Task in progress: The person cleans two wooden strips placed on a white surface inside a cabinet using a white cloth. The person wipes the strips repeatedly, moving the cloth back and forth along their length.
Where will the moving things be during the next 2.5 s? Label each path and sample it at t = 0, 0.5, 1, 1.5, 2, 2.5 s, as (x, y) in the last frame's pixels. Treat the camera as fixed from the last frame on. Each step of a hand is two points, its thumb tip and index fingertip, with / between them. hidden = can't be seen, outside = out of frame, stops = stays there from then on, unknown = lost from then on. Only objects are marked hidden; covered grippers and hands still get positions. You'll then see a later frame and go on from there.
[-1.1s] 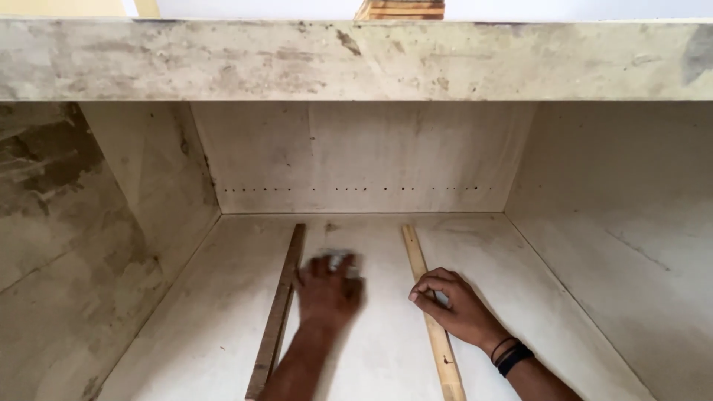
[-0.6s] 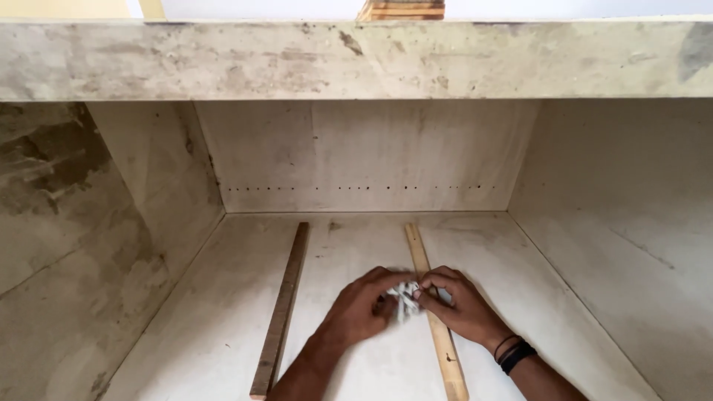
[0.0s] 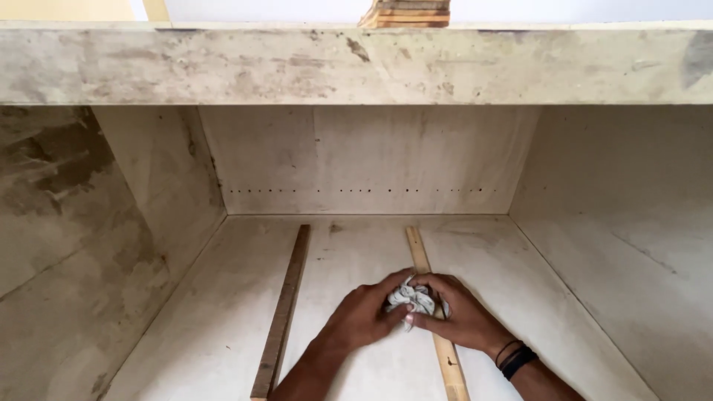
crumpled white cloth: (411, 300) (439, 281) (446, 277) (447, 282) (465, 274) (483, 264)
left hand: (405, 312)/(407, 270) (404, 300)/(406, 271) (398, 299)/(405, 282) (396, 298)/(405, 285) (396, 299)/(406, 289) (396, 301)/(407, 292)
right hand: (411, 319)/(412, 285) (442, 297)/(442, 275) (459, 288)/(448, 271) (456, 291)/(446, 273) (467, 287)/(464, 263) (483, 285)/(486, 255)

